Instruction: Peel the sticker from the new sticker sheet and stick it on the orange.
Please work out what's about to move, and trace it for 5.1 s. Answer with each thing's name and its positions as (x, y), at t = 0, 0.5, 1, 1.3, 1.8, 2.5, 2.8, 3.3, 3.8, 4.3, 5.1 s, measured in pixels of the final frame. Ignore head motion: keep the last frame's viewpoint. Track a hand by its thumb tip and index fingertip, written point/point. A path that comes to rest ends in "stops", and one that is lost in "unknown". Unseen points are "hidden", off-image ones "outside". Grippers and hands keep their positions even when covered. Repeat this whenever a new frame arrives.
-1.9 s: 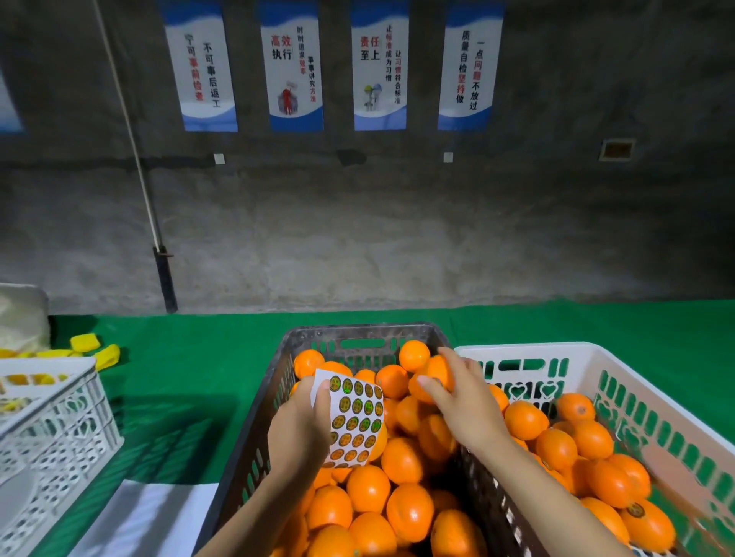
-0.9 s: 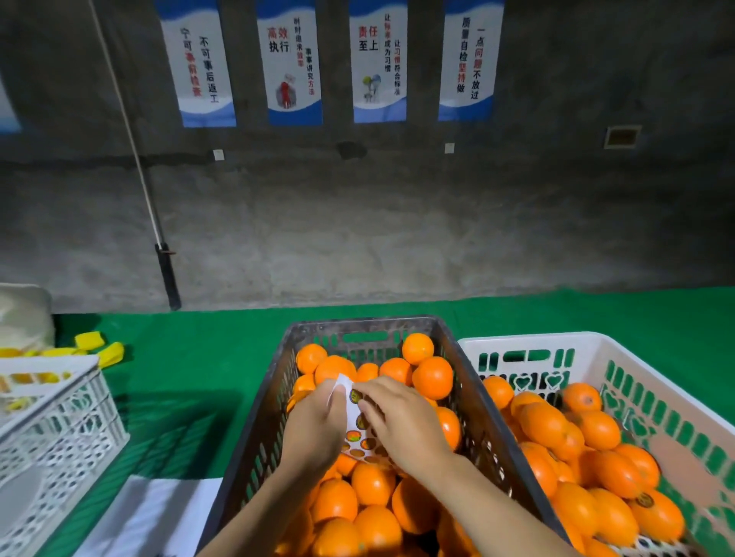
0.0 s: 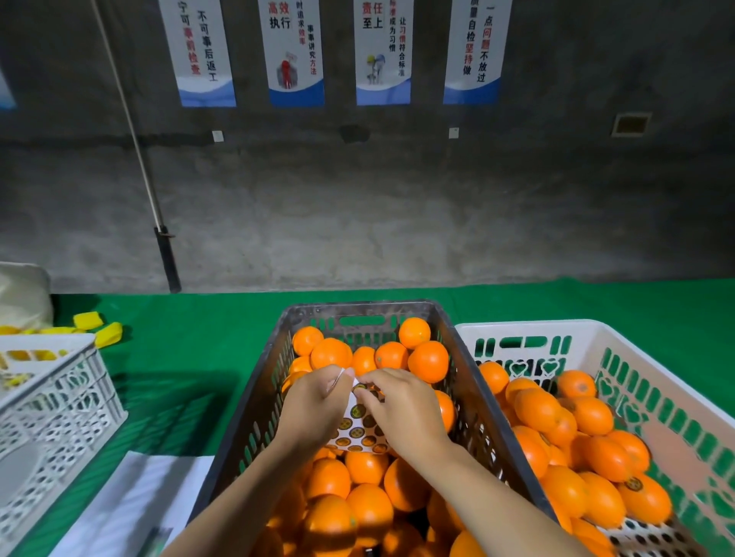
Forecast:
white sheet of round stickers: (354, 418) (354, 421) (351, 402) (347, 400) (352, 405) (351, 407) (352, 400) (340, 411) (339, 430) (345, 443) (349, 451)
orange: (441, 411) (441, 411) (441, 411) (441, 411) (441, 411) (441, 411) (425, 416) (360, 368) (355, 376) stops
left hand: (350, 368)/(330, 399) (349, 370)/(331, 400) (328, 355)/(322, 387) (314, 349)/(317, 375) (328, 353)/(325, 378) (326, 355)/(323, 381) (315, 353)/(314, 345) (305, 359)/(318, 341) (363, 355)/(367, 368) (359, 353)/(365, 384) (342, 355)/(356, 388)
right hand: (355, 390)/(356, 381) (357, 391)/(361, 395) (368, 369)/(365, 374) (435, 390)/(436, 404) (434, 394)/(430, 407) (431, 406)/(432, 377) (420, 408)/(429, 388) (347, 385)/(366, 345) (336, 397)/(355, 349) (334, 399)/(353, 358) (334, 399)/(356, 363)

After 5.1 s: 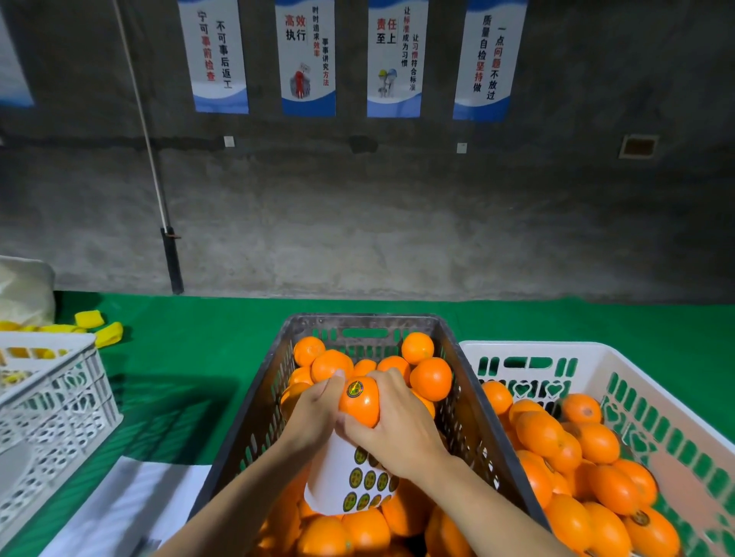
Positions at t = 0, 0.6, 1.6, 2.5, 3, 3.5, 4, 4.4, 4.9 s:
white sheet of round stickers: (348, 471) (359, 427) (346, 415) (359, 411) (363, 427) (368, 423) (355, 445) (352, 446) (355, 440)
orange: (361, 401) (471, 366) hidden hidden hidden hidden hidden hidden hidden
left hand: (345, 370)/(358, 405) (311, 368)/(317, 401) (334, 370)/(310, 357) (359, 401)/(353, 380) (357, 394)/(356, 392) (342, 370)/(346, 376) (355, 377)/(325, 404) (361, 382)/(326, 400) (351, 383)/(319, 411)
right hand: (335, 415)/(359, 378) (495, 360)/(438, 365) (371, 385)/(361, 365) (371, 382)/(362, 400) (366, 383)/(354, 392) (376, 379)/(372, 378) (367, 376)/(351, 397) (384, 374)/(376, 389) (427, 379)/(423, 375)

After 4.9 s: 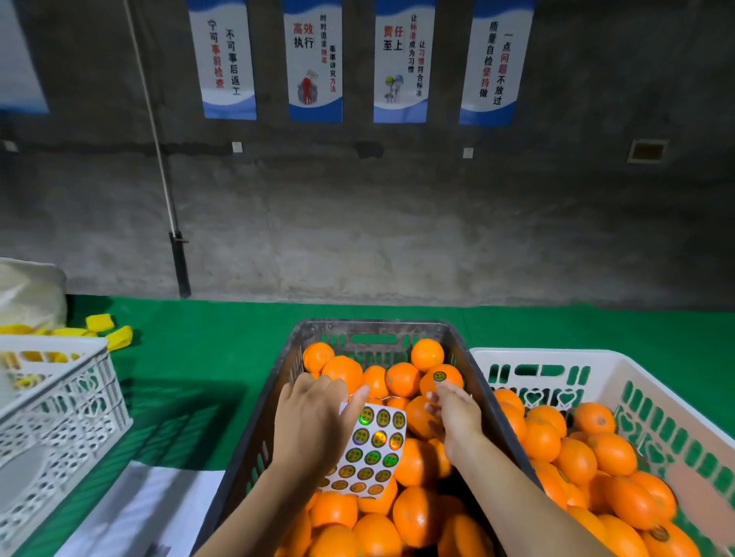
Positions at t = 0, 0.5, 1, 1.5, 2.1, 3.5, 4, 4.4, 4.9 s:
white sheet of round stickers: (367, 448) (369, 470) (364, 474) (361, 472) (362, 475) (364, 462) (367, 441) (378, 416) (382, 421)
orange: (442, 385) (442, 385) (440, 378) (440, 373) (461, 372) (539, 419) hidden hidden hidden
left hand: (363, 390)/(331, 418) (364, 388)/(334, 420) (358, 391)/(330, 424) (354, 387)/(332, 423) (356, 391)/(333, 425) (346, 382)/(330, 421) (313, 364)/(317, 387) (361, 393)/(355, 376) (360, 408)/(354, 384)
right hand: (438, 387)/(433, 382) (437, 385)/(435, 415) (432, 366)/(440, 391) (450, 346)/(421, 377) (482, 348)/(453, 362) (475, 373)/(448, 364) (355, 397)/(366, 413) (380, 378)/(371, 381) (375, 382)/(363, 392)

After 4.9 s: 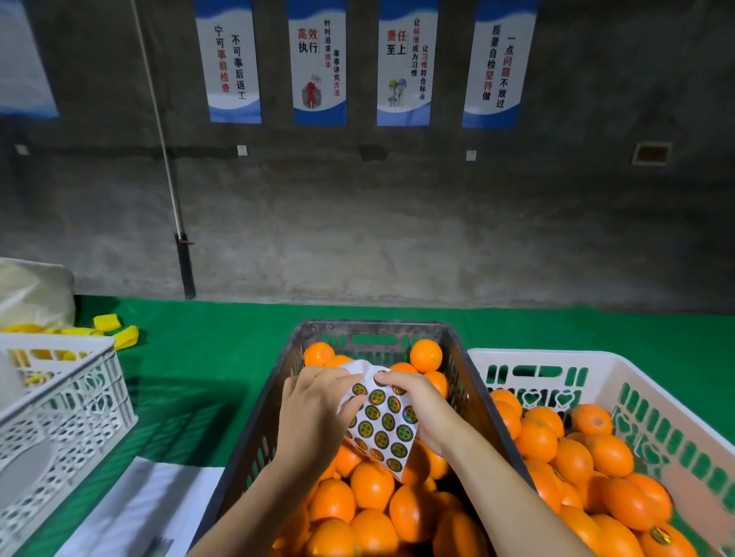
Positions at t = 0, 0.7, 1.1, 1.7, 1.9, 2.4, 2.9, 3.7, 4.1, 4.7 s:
white sheet of round stickers: (379, 418) (379, 416) (379, 419) (365, 433) (362, 418) (362, 412) (347, 387) (355, 384) (358, 384) (365, 391)
left hand: (358, 406)/(352, 383) (359, 401)/(355, 393) (364, 407)/(356, 397) (358, 392)/(356, 383) (353, 392)/(352, 382) (368, 397)/(358, 386) (357, 393)/(349, 381) (359, 382)/(365, 369) (364, 385)/(356, 362) (354, 383)/(358, 389)
right hand: (372, 380)/(361, 390) (375, 380)/(362, 390) (373, 383)/(367, 397) (377, 377)/(369, 396) (371, 379)/(361, 387) (373, 373)/(362, 372) (372, 376)/(360, 382) (367, 375)/(354, 377) (363, 373)/(345, 377) (363, 373)/(351, 386)

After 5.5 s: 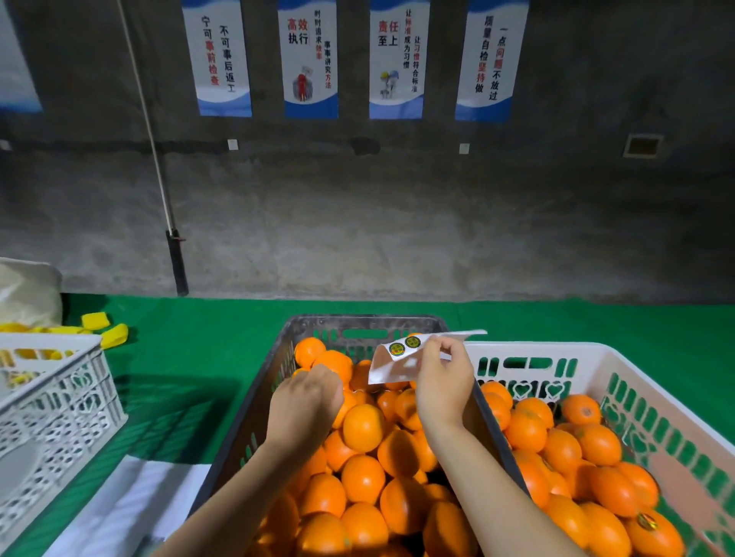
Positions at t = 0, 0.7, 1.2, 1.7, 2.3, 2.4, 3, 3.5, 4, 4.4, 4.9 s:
white sheet of round stickers: (408, 354) (400, 364) (402, 365) (413, 357) (377, 411) (375, 415) (366, 362) (341, 353) (366, 355) (361, 362) (357, 365)
orange: (364, 427) (364, 427) (366, 427) (346, 386) (375, 350) (372, 355) (428, 336) (521, 426) stops
left hand: (329, 395)/(327, 403) (365, 415)/(364, 421) (372, 445)/(373, 395) (360, 403)/(336, 357) (392, 370)/(359, 322) (390, 379)/(364, 330) (362, 383)/(379, 349) (342, 396)/(358, 358) (384, 390)/(377, 353) (382, 376)/(374, 353) (370, 375)/(368, 359)
right hand: (434, 343)/(422, 346) (425, 347)/(416, 351) (421, 347)/(413, 352) (441, 343)/(432, 348) (391, 367)/(387, 384) (384, 342)/(362, 366) (448, 326)/(402, 340) (489, 356)/(443, 352) (394, 360)/(382, 376) (383, 356)/(374, 368) (380, 362)/(369, 367)

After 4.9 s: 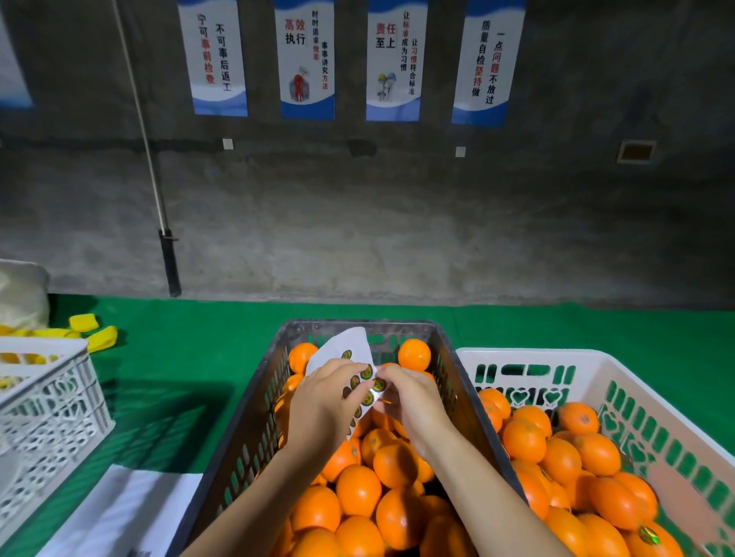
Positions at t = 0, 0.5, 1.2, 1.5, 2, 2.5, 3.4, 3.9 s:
white sheet of round stickers: (353, 374) (352, 376) (350, 414) (352, 410) (345, 406) (338, 402) stops
left hand: (366, 384)/(364, 368) (364, 374)/(371, 371) (353, 365)/(353, 366) (356, 371)/(342, 385) (329, 387)/(333, 366) (292, 341)/(303, 379) (296, 342)/(308, 384) (297, 343)/(310, 384)
right hand: (377, 371)/(366, 376) (374, 369)/(362, 368) (365, 386)/(349, 390) (376, 366)/(359, 391) (411, 367)/(402, 389) (412, 460)/(403, 449) (405, 436)/(408, 436) (403, 439)/(403, 425)

